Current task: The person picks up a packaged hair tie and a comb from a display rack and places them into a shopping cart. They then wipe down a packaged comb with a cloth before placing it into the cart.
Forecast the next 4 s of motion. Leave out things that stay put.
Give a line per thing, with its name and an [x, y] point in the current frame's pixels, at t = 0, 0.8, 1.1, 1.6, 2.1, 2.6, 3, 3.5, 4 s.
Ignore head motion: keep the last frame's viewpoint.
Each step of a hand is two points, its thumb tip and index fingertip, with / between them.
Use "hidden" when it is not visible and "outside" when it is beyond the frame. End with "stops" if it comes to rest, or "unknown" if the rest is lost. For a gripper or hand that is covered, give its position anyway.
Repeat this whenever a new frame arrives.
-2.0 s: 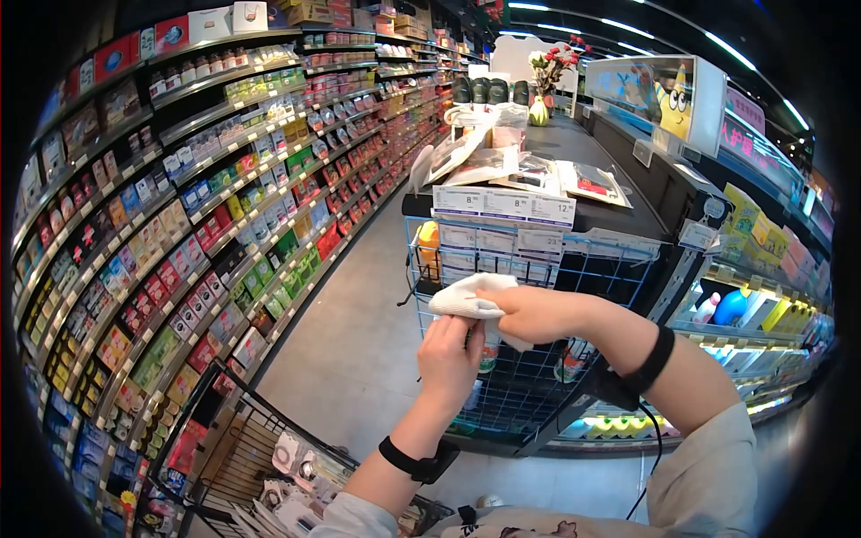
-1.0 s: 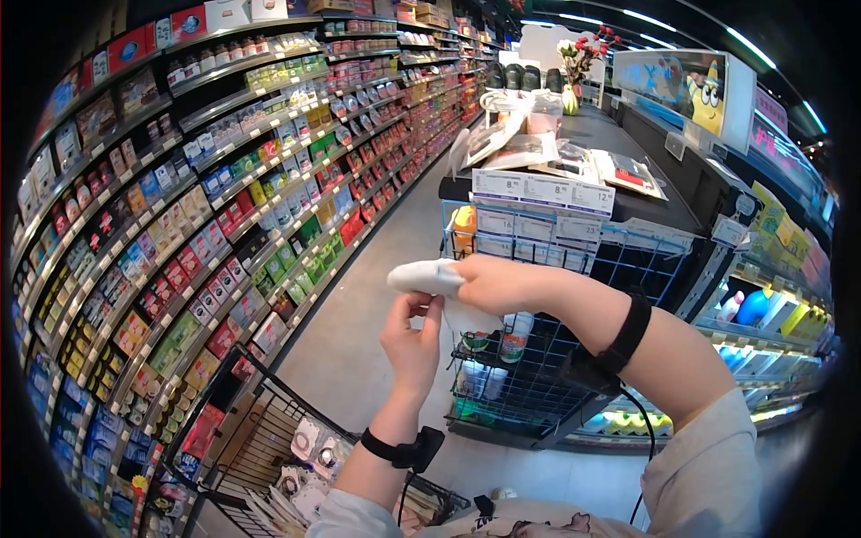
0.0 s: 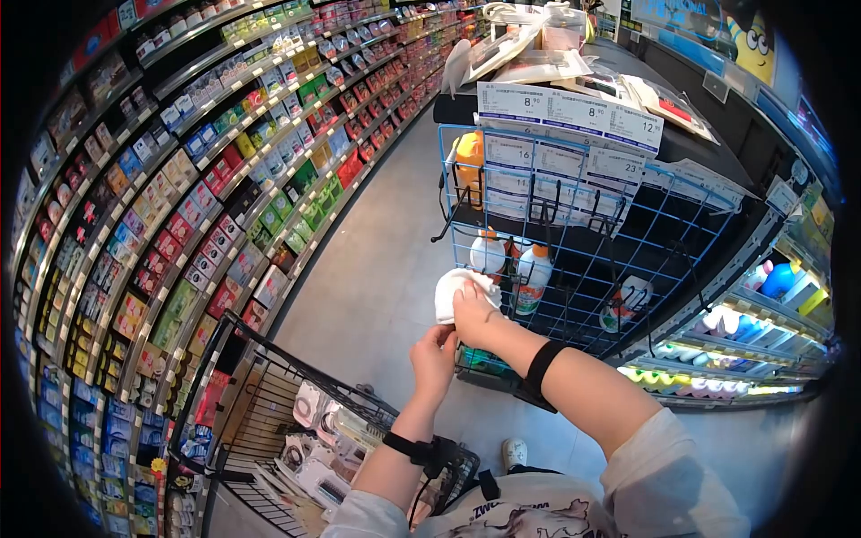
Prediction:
white cleaning cloth: [461, 293] [472, 317] [518, 280] [506, 327] [563, 304] [608, 328] [616, 326] [643, 319] [645, 364]
left hand: [456, 333]/[451, 327] [434, 344]/[434, 337] [463, 355]/[461, 345] [496, 353]/[493, 338] [538, 368]/[534, 351] [565, 377]/[562, 364] [608, 374]/[606, 358] [630, 385]/[623, 368] [599, 393]/[594, 385]
right hand: [465, 333]/[462, 294] [495, 327]/[475, 310] [539, 304]/[517, 276] [530, 361]/[509, 325] [575, 333]/[563, 299] [637, 363]/[622, 321] [622, 354]/[616, 324] [660, 346]/[651, 315] [678, 384]/[659, 357]

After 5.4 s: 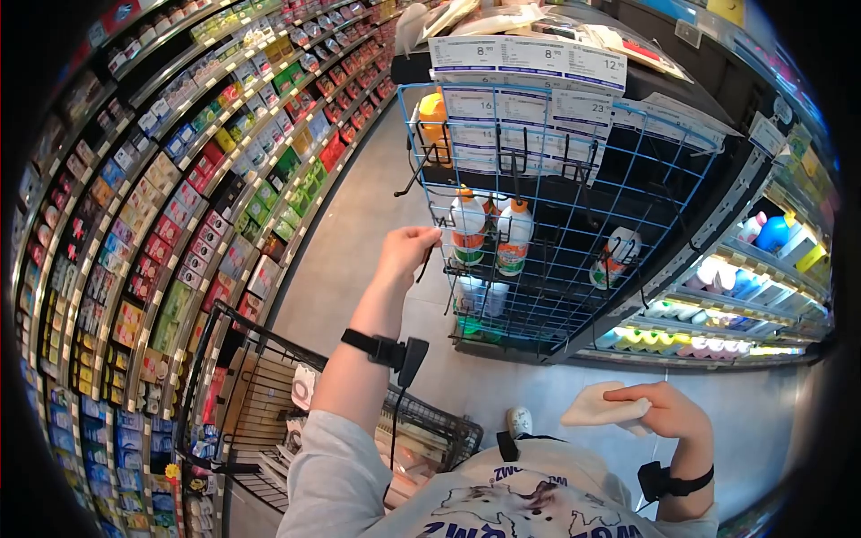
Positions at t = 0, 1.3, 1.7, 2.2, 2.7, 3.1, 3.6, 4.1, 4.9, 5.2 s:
white cleaning cloth: [603, 408] [604, 392] [603, 390] [550, 360] [450, 270] [445, 276] [460, 286] [483, 302] [517, 304] [522, 321]
left hand: [441, 231]/[441, 237] [436, 222]/[438, 227] [446, 232]/[442, 244] [433, 305]/[433, 299] [449, 311]/[446, 310] [448, 313]/[444, 311] [444, 319]/[439, 318] [480, 321]/[476, 318] [530, 335]/[524, 333] [524, 344]/[520, 339]
right hand: [629, 411]/[611, 396] [629, 394]/[608, 379] [628, 394]/[608, 378] [562, 374]/[553, 359] [451, 292]/[442, 264] [444, 295]/[441, 281] [473, 306]/[465, 294] [488, 322]/[480, 313] [527, 325]/[517, 308] [540, 330]/[529, 325]

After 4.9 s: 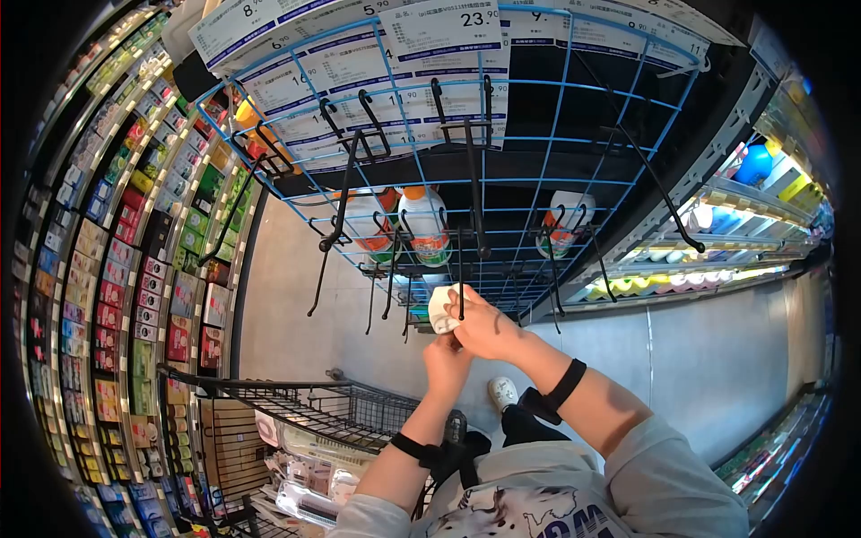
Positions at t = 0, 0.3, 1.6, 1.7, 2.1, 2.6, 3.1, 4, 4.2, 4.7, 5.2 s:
white cleaning cloth: [448, 307] [452, 334] [578, 300] [566, 294] [555, 296] [555, 310] [579, 345] [579, 340] [532, 330] [493, 316] [481, 333]
left hand: [472, 339]/[465, 336] [467, 350]/[462, 344] [542, 368]/[529, 356] [554, 361]/[540, 348] [561, 334]/[553, 327] [557, 335]/[552, 331] [563, 364]/[560, 357] [524, 378]/[524, 374] [508, 376]/[508, 372] [465, 344]/[459, 341] [461, 335]/[460, 334]
right hand: [464, 331]/[449, 310] [476, 342]/[464, 335] [601, 326]/[589, 300] [577, 316]/[564, 290] [562, 320]/[552, 294] [566, 333]/[552, 310] [594, 348]/[575, 337] [589, 341]/[579, 332] [547, 339]/[537, 327] [497, 335]/[488, 313] [495, 342]/[486, 328]

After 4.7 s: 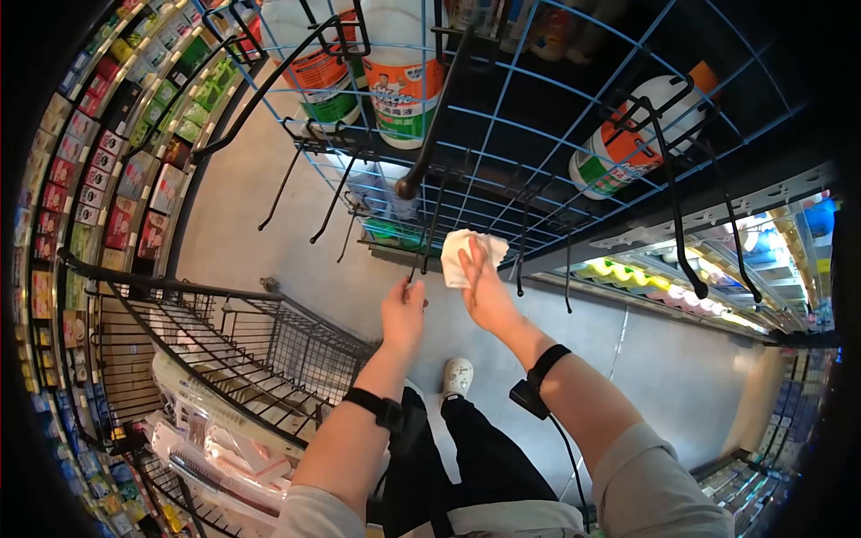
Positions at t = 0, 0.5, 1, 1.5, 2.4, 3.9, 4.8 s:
white cleaning cloth: [471, 257] [445, 275] [410, 257] [341, 212] [341, 279] outside [153, 377]
left hand: [420, 285]/[413, 279] [418, 271]/[418, 270] [346, 263]/[332, 255] [346, 259]/[345, 255] [326, 276]/[328, 267] outside [178, 384]/[165, 384]
right hand: [468, 285]/[465, 251] [466, 296]/[458, 271] [408, 290]/[402, 262] [349, 241]/[339, 212] [356, 308]/[339, 286] [456, 482]/[429, 458] [552, 465]/[536, 444]

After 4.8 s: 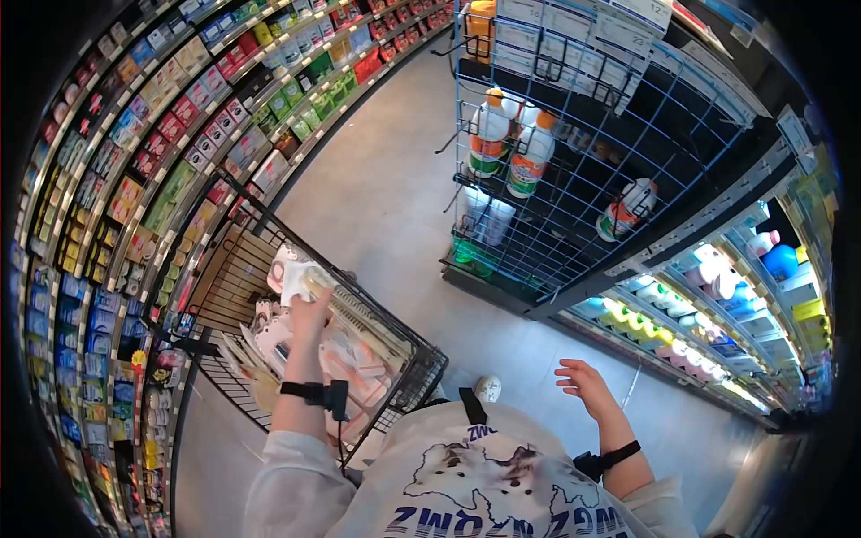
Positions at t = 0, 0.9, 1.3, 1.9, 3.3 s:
packaged amber comb on cream card: [361, 320] [313, 325] [404, 322] [419, 322] [409, 296]
bunch of packaged combs on cream cards: [363, 317] [312, 329] [397, 330] [388, 330] [348, 314]
left hand: [328, 289]/[302, 292] [297, 321]/[287, 309] [364, 302]/[357, 277] [399, 323]/[409, 305] [346, 310]/[329, 307]
right hand: [571, 371]/[562, 364] [552, 361]/[542, 357] [466, 348]/[465, 291] [437, 344]/[431, 314] [430, 293]/[420, 293]

